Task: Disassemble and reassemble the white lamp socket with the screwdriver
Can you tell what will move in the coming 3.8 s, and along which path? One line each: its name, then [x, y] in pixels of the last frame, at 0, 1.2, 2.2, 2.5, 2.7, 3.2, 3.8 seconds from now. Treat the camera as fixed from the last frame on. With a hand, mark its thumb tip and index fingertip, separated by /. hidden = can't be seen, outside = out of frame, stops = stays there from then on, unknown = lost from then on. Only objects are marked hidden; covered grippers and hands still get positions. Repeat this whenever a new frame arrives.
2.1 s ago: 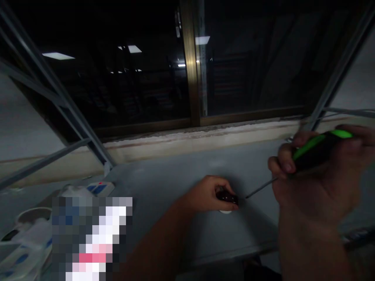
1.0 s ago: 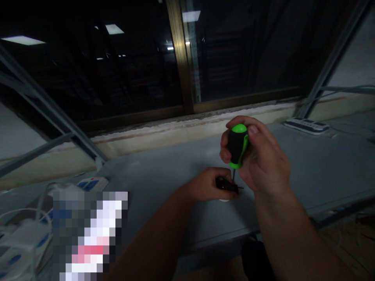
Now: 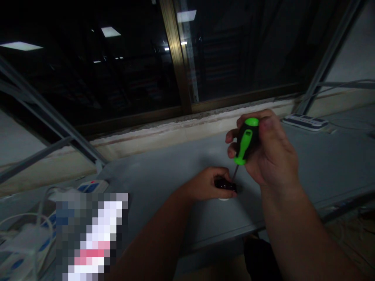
green and black screwdriver: [246, 144] [282, 135] [314, 136] [326, 132] [293, 134] [258, 141] [249, 144]
white lamp socket: [224, 198] [224, 198] [223, 191] [225, 169] [228, 174] [230, 181] [231, 182]
black socket housing piece: [226, 184] [224, 184] [221, 179] [212, 172] [214, 175] [216, 179] [217, 180]
left hand: [239, 200]/[232, 189] [238, 199]/[232, 186] [232, 190]/[232, 179] [227, 180]/[224, 162] [231, 186]/[230, 172] [233, 196]/[233, 178] [234, 197]/[234, 179]
right hand: [267, 117]/[254, 124] [310, 105]/[286, 115] [370, 115]/[336, 117] outside/[360, 112] [334, 103]/[324, 116] [277, 118]/[272, 125] [262, 123]/[261, 127]

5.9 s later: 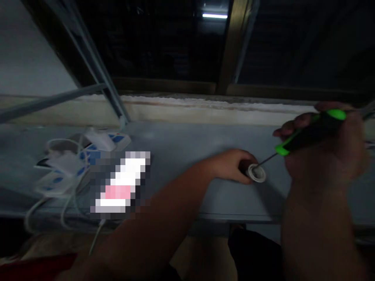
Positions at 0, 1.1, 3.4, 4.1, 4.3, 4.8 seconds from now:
green and black screwdriver: [305, 137] [333, 129] [357, 140] [344, 148] [345, 148] [339, 145]
white lamp socket: [257, 173] [255, 170] [252, 170] [252, 170] [251, 169] [250, 167]
black socket housing piece: [244, 166] [242, 163] [241, 162] [240, 163] [239, 162] [237, 160]
left hand: [253, 186]/[260, 174] [253, 183]/[259, 169] [256, 183]/[251, 170] [254, 182]/[254, 169] [254, 180]/[254, 168] [251, 178]/[249, 167]
right hand: [351, 112]/[335, 107] outside/[353, 113] outside outside/[355, 128] outside/[372, 136] outside/[362, 137]

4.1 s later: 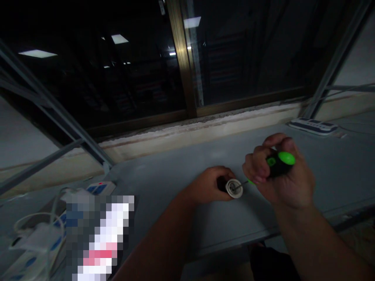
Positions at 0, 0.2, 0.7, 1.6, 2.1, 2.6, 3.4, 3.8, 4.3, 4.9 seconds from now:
green and black screwdriver: [275, 165] [274, 166] [267, 167] [271, 164] [305, 177] [278, 161] [290, 153] [249, 159] [242, 160] [242, 160]
white lamp socket: [234, 188] [233, 187] [232, 185] [229, 181] [226, 174] [224, 176] [220, 171] [222, 166] [227, 160] [226, 161]
black socket housing piece: [221, 183] [221, 183] [219, 181] [217, 179] [214, 177] [213, 176] [210, 172] [210, 169] hidden hidden
left hand: [238, 200]/[236, 186] [238, 199]/[236, 185] [235, 196]/[231, 184] [235, 192]/[232, 180] [232, 186]/[230, 175] [232, 186]/[227, 175] [220, 177]/[222, 167] [222, 173]/[223, 162] [223, 170]/[225, 158] [221, 166]/[221, 160]
right hand: [299, 139]/[274, 149] [316, 150]/[287, 153] [297, 155]/[280, 156] [298, 155]/[284, 152] outside/[321, 160] [307, 143]/[293, 147] [306, 130]/[308, 136] [232, 160]/[231, 157] [231, 162]/[226, 157] [230, 163]/[227, 157]

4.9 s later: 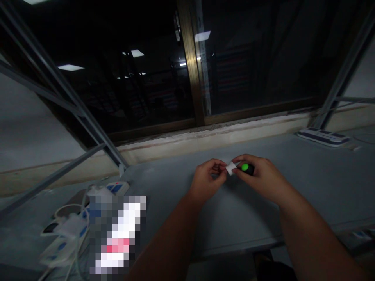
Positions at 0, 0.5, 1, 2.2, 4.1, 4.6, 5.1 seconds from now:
green and black screwdriver: [246, 168] [245, 170] [291, 169] [262, 164] [264, 165] [256, 167] [254, 167]
white lamp socket: [231, 168] [228, 166] [235, 184] [246, 197] stops
left hand: [226, 172]/[226, 167] [226, 172]/[225, 164] [238, 197]/[242, 175] [248, 206]/[254, 197] [247, 206]/[247, 201] [252, 214]/[248, 199] [253, 212]/[247, 198]
right hand: [235, 170]/[232, 165] [233, 172]/[231, 166] [266, 166]/[269, 169] [259, 145]/[261, 151] [277, 149]/[261, 154] [262, 156]/[249, 159] [263, 156]/[251, 157]

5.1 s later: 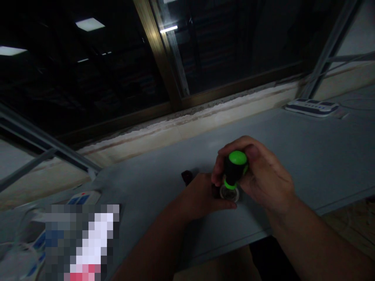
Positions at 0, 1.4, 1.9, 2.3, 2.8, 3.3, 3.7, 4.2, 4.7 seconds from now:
green and black screwdriver: [234, 169] [241, 171] [241, 170] [235, 168] [238, 176] [252, 165] [256, 164] [254, 169] [257, 169]
left hand: [240, 211]/[233, 194] [242, 214]/[236, 195] [242, 213]/[236, 196] [243, 212]/[236, 195] [242, 210]/[234, 196] [244, 213]/[237, 194] [243, 214]/[237, 194] [242, 210]/[238, 198] [240, 207]/[240, 199]
right hand: [245, 150]/[229, 155] [252, 143]/[229, 158] [255, 149]/[232, 155] [248, 155]/[235, 156] [250, 153]/[228, 165] [289, 150]/[247, 155] [293, 149]/[251, 154] [290, 155]/[249, 161] [294, 154]/[252, 160]

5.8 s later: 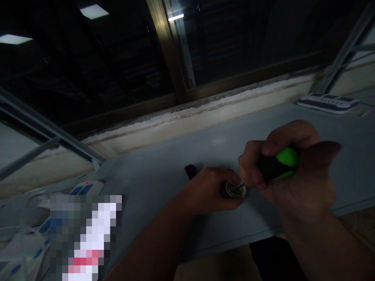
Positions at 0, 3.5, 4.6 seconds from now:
white lamp socket: [236, 190] outside hidden

